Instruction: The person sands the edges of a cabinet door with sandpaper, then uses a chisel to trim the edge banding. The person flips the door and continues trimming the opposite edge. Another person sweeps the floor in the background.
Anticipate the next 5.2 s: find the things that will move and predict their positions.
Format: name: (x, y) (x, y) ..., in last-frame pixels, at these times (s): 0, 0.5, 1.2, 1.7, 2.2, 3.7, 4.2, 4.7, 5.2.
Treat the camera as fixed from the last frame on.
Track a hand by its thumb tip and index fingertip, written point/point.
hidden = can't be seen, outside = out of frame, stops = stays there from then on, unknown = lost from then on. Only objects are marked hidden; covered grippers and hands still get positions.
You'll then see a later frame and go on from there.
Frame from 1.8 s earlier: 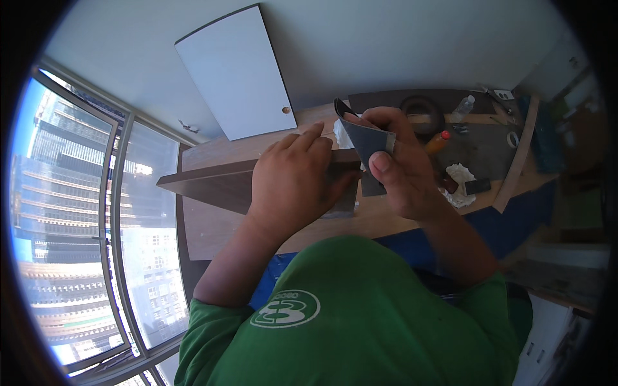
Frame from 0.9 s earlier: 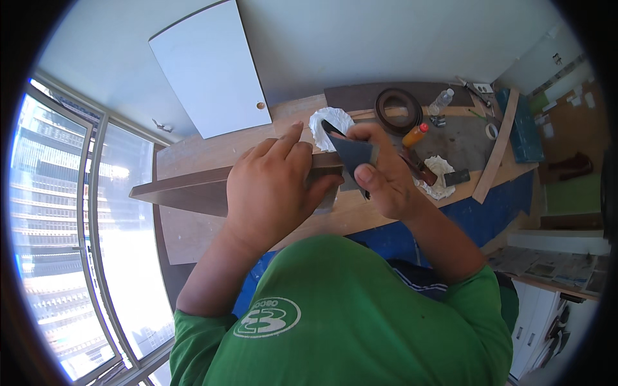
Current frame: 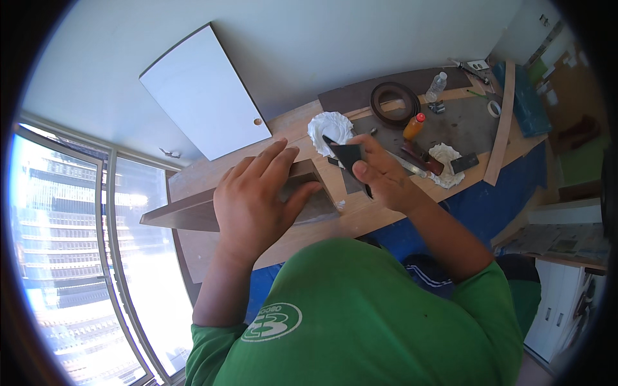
white cabinet door with brown edge banding and brown back: (232, 203) (252, 201) (262, 208) (273, 208) (258, 207) (252, 223) (256, 236) (268, 233) (263, 245)
folded dark sandpaper: (347, 157) (362, 162) (384, 160) (360, 156) (330, 161) (371, 122) (402, 199) (409, 179) (403, 164)
left hand: (313, 187)/(292, 156) (306, 158)/(291, 171) (303, 173)/(302, 166) (304, 189)/(310, 178) (312, 193)/(276, 189) (158, 232)/(169, 222) (166, 253)/(160, 236) (207, 263)/(191, 221) (200, 276)/(188, 233)
right hand: (352, 167)/(340, 173) (368, 168)/(361, 173) (389, 159)/(374, 156) (371, 163)/(365, 173) (343, 181)/(319, 155) (380, 105)/(359, 115) (402, 191)/(401, 199) (418, 174)/(416, 175) (429, 170)/(432, 171)

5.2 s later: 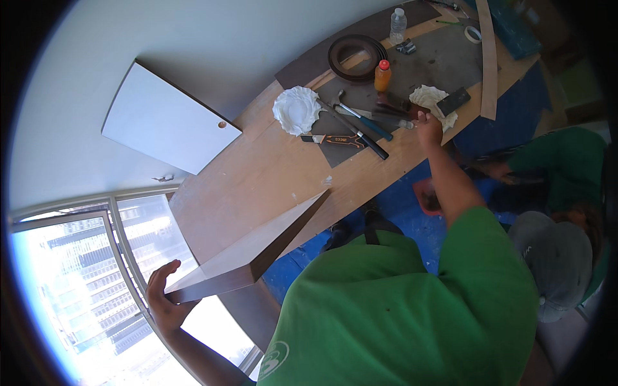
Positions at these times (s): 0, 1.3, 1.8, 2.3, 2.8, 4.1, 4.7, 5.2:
white cabinet door with brown edge banding and brown back: (246, 253) (254, 260) (253, 261) (254, 265) (258, 266) (208, 281) (240, 280) (229, 305)
long metal file with black handle: (353, 129) (353, 129) (353, 129) (353, 129) (353, 129) (398, 172) (363, 310) outside
reddish-brown wooden hand plane: (402, 105) (402, 105) (402, 105) (395, 106) (391, 111) hidden (394, 125) (394, 125)
left hand: (198, 297)/(175, 263) (198, 301)/(181, 279) (199, 301)/(180, 279) (195, 301)/(183, 282) (201, 306)/(187, 285) (189, 292)/(169, 281) (189, 321)/(182, 300) (185, 319)/(180, 301)
right hand: (416, 118)/(421, 118) (405, 141)/(400, 131) (407, 136)/(405, 117) (405, 123)/(412, 100) (407, 126)/(410, 108) (391, 144)/(394, 142) (376, 250)/(382, 225) (309, 301)/(315, 256)

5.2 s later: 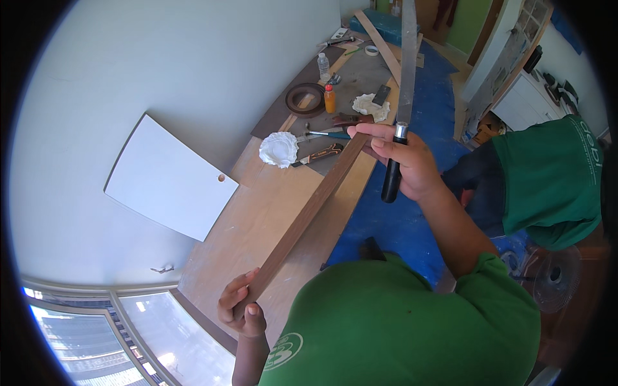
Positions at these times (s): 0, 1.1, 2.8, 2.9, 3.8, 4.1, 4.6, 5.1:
white cabinet door with brown edge banding and brown back: (314, 214) (317, 201) (286, 207) (285, 207) (290, 206) (282, 205) (276, 206) (275, 207)
long metal file with black handle: (404, 106) (391, 152) (422, 191) (422, 191) (376, 159) (360, 159) (369, 178) (375, 186)
left hand: (255, 309)/(243, 291) (292, 187)/(296, 173) (289, 152)/(260, 169) (291, 155)/(263, 171) (250, 154)/(249, 164) (190, 161)/(194, 158) (206, 186)/(190, 169) (230, 188)/(205, 176)
right hand: (374, 143)/(358, 127) (380, 175)/(382, 176) (417, 202)/(418, 205) (417, 201)/(418, 205) (362, 181)/(351, 172) (349, 189)/(348, 178) (364, 193)/(368, 200) (373, 194)/(371, 193)

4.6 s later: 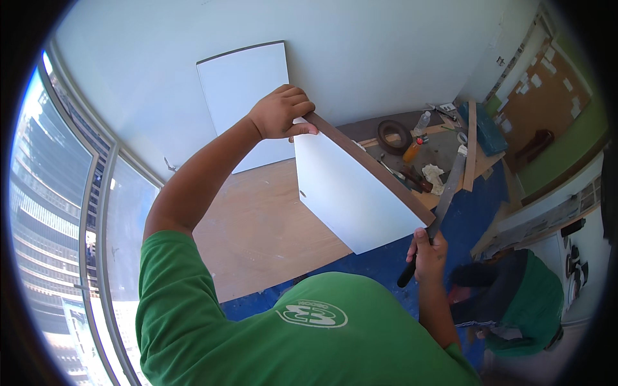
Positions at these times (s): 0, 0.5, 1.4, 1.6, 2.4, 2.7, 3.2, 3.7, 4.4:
long metal file with black handle: (438, 214) (443, 225) (444, 228) (445, 230) stops
left hand: (315, 132)/(310, 111) (336, 148)/(317, 125) (330, 144)/(325, 123) (328, 139)/(325, 123) (308, 121)/(310, 112) (328, 146)/(326, 146) (330, 140)/(329, 145) (325, 141)/(325, 143) (346, 183)/(343, 182)
right hand: (419, 225)/(415, 234) (425, 230)/(419, 231) (426, 230)/(420, 235) (427, 231)/(420, 236) stops

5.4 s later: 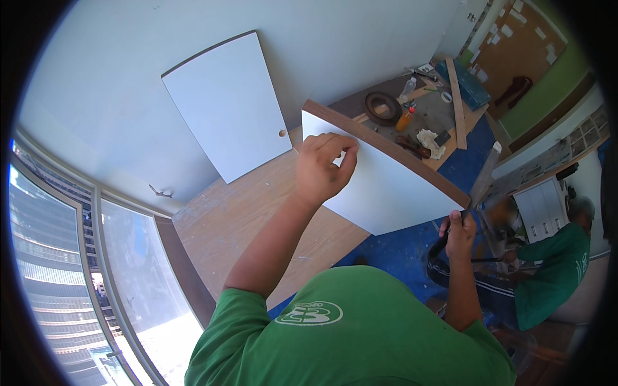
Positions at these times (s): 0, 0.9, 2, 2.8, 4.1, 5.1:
white cabinet door with brown edge banding and brown back: (379, 179) (378, 180) (374, 177) (373, 181) (427, 198) (435, 208)
long metal file with black handle: (471, 203) (470, 206) (470, 207) (459, 200) (461, 228) (450, 243)
left hand: (354, 152)/(354, 147) (348, 140)/(334, 111) (304, 107)/(311, 108) (296, 107)/(294, 97) (449, 201)/(445, 183) (449, 190)/(442, 192)
right hand: (454, 211)/(447, 211) (452, 212)/(446, 211) (452, 211)/(445, 211) (445, 208)/(437, 207) (462, 216)/(455, 218) (444, 250)/(441, 251)

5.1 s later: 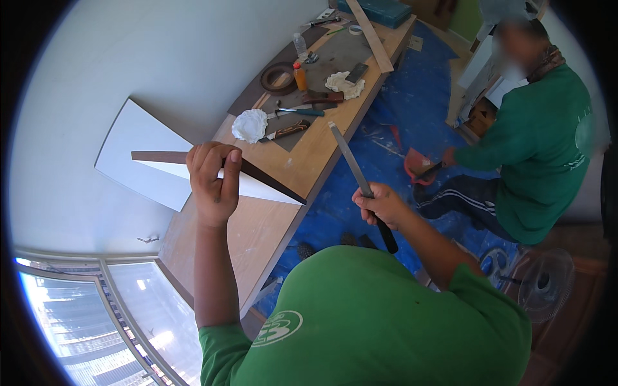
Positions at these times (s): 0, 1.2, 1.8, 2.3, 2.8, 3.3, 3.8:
white cabinet door with brown edge banding and brown back: (227, 178) (211, 179) (217, 181) (210, 184) (218, 178) stops
long metal file with black handle: (364, 188) (393, 217) (401, 224) (403, 221) (360, 132) (308, 153) (306, 147)
left hand: (237, 150)/(235, 156) (232, 162)/(233, 169) (221, 164)/(225, 162) (240, 175)/(225, 157) (192, 130)/(195, 147) (194, 125)/(199, 136) (193, 128)/(200, 137)
right hand: (355, 199)/(356, 201) (392, 232)/(396, 230) (397, 231)/(404, 237) (399, 230)/(406, 231) (353, 149)/(355, 157) (322, 173)/(332, 174) (320, 170)/(334, 174)

